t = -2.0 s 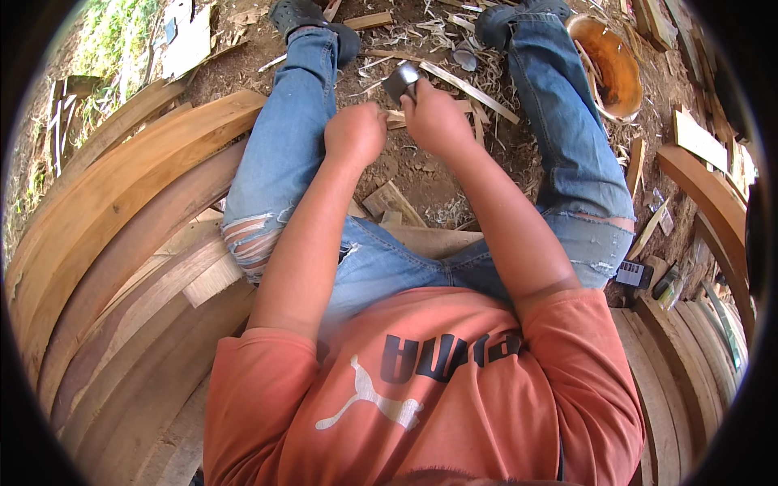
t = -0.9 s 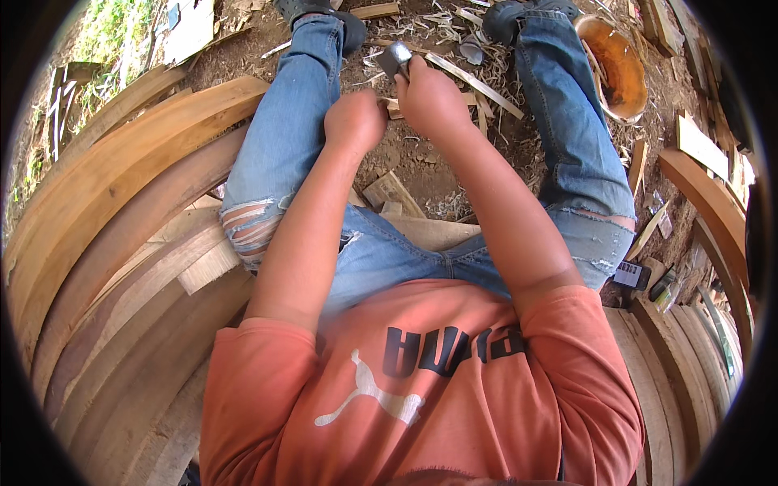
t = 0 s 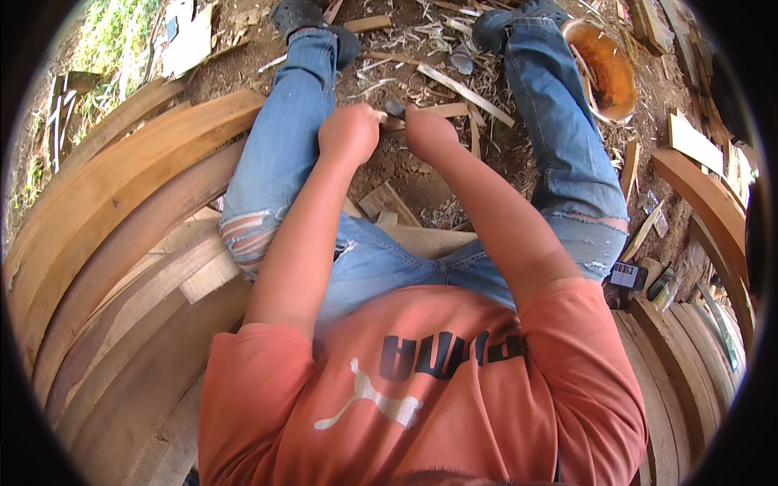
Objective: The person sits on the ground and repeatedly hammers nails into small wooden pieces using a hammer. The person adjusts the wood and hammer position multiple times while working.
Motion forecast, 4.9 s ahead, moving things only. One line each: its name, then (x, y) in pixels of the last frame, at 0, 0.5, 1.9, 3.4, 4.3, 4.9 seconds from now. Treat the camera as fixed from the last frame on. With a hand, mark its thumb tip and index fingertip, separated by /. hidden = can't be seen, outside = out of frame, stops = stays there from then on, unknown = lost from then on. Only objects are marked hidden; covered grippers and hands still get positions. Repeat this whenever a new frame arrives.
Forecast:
hatchet with wooden handle: (400, 113) (407, 109) (401, 85) (391, 102) (400, 88) (389, 88)
right hand: (407, 119)/(418, 117) (409, 121)/(420, 118) (400, 98)/(412, 96) (397, 112)/(406, 106) (395, 103)/(409, 102) (391, 103)/(403, 100)

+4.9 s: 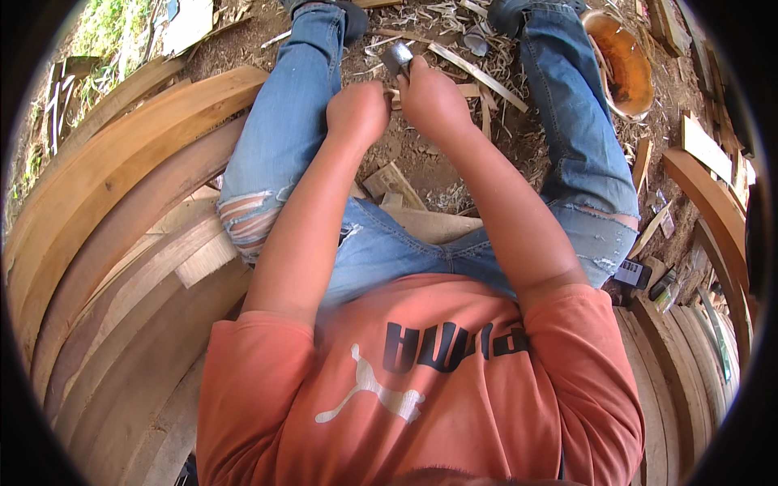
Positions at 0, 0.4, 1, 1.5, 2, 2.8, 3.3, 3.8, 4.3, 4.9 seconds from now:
hatchet with wooden handle: (401, 66) (453, 78) (543, 149) (531, 190) (508, 178) (494, 161) (490, 132) (469, 111) (453, 121) (429, 105)
thin pale wooden stick: (390, 94) (398, 93) (420, 111) (415, 98) (417, 74) (414, 93) (410, 93) (410, 93) (406, 88) (393, 84)
left hand: (387, 96)/(378, 103) (392, 93)/(381, 96) (355, 140)/(362, 108) (411, 162)/(415, 129) (428, 102)/(435, 91) (401, 86)/(414, 97) (398, 81)/(405, 91) (399, 82)/(399, 80) (396, 76)/(394, 77) (382, 75)/(384, 77)
right hand: (402, 80)/(415, 79) (449, 90)/(462, 89) (529, 108)/(531, 93) (523, 152)/(534, 135) (502, 138)/(513, 121) (482, 178)/(478, 169) (472, 172)/(475, 160) (459, 164)/(458, 145) (448, 160)/(447, 151) (437, 129)/(431, 148)

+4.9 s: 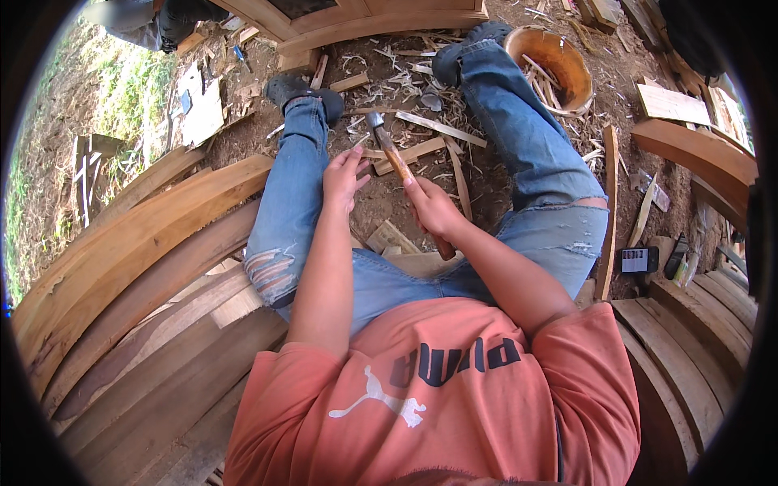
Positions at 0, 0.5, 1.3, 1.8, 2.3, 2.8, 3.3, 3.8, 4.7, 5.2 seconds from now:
hatchet with wooden handle: (396, 163) (397, 166) (396, 170) (396, 160) (426, 140) (432, 146) (404, 163) (402, 160) (393, 155) (395, 168)
thin pale wooden stick: (371, 153) (367, 155) (368, 159) (369, 154) (401, 166) (397, 163) (375, 165) (366, 162) (367, 153) (359, 157)
left hand: (358, 147)/(362, 149) (358, 149)/(359, 151) (352, 150)/(357, 153) (357, 155)/(362, 153) (403, 177)/(397, 182) (406, 182)/(403, 189) (374, 168)/(369, 163) (372, 161)/(371, 157) (361, 155)/(356, 153) (360, 156)/(353, 153)
right hand: (406, 181)/(408, 198) (407, 182)/(410, 199) (406, 186)/(409, 196) (406, 183)/(408, 195) (431, 157)/(425, 177) (433, 157)/(428, 178) (410, 175)/(412, 196) (411, 174)/(413, 197) (403, 178)/(405, 187) (406, 185)/(410, 196)

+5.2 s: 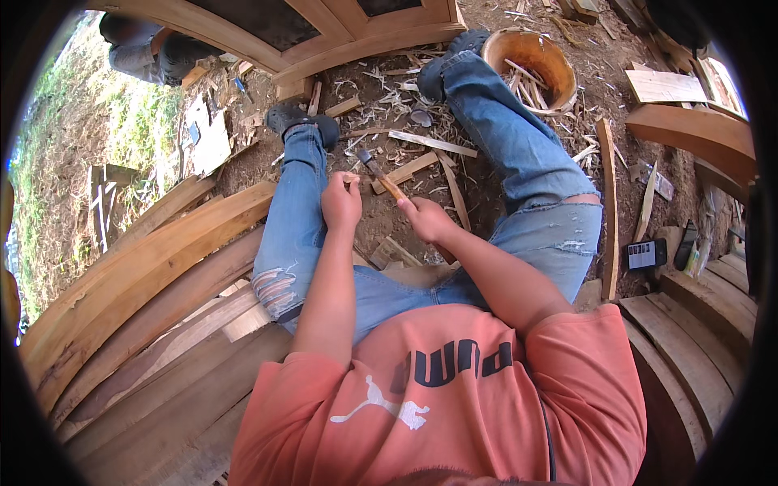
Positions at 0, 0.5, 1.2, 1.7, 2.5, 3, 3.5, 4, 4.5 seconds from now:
hatchet with wooden handle: (389, 186) (386, 187) (391, 182) (384, 179) (393, 185) (386, 175) (406, 190) (388, 182) (388, 181)

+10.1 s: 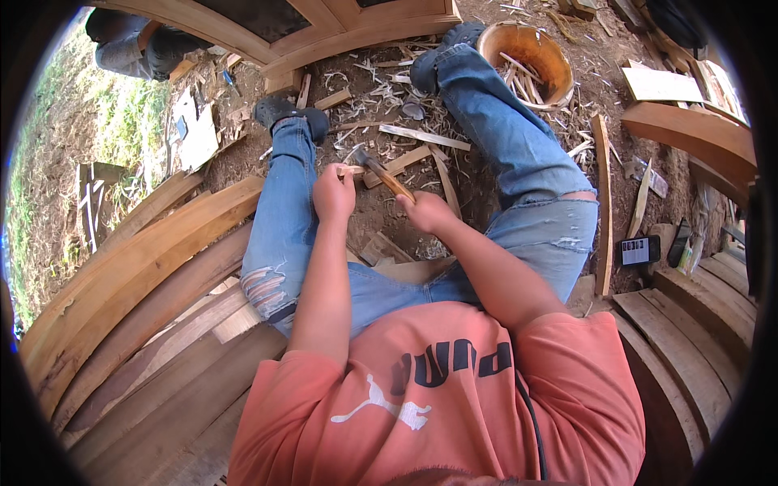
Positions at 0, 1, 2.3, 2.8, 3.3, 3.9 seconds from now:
hatchet with wooden handle: (391, 182) (386, 189) (384, 190) (372, 174) (382, 182) (381, 163)
left hand: (350, 170)/(344, 168) (334, 171)/(329, 167) (320, 167)/(328, 168) (328, 167)/(333, 170) (331, 162)/(338, 166) (343, 155)/(346, 160)
right hand: (398, 195)/(409, 208) (383, 197)/(393, 212) (383, 210)/(394, 218) (382, 190)/(389, 203) (391, 191)/(399, 212) (394, 185)/(398, 207)

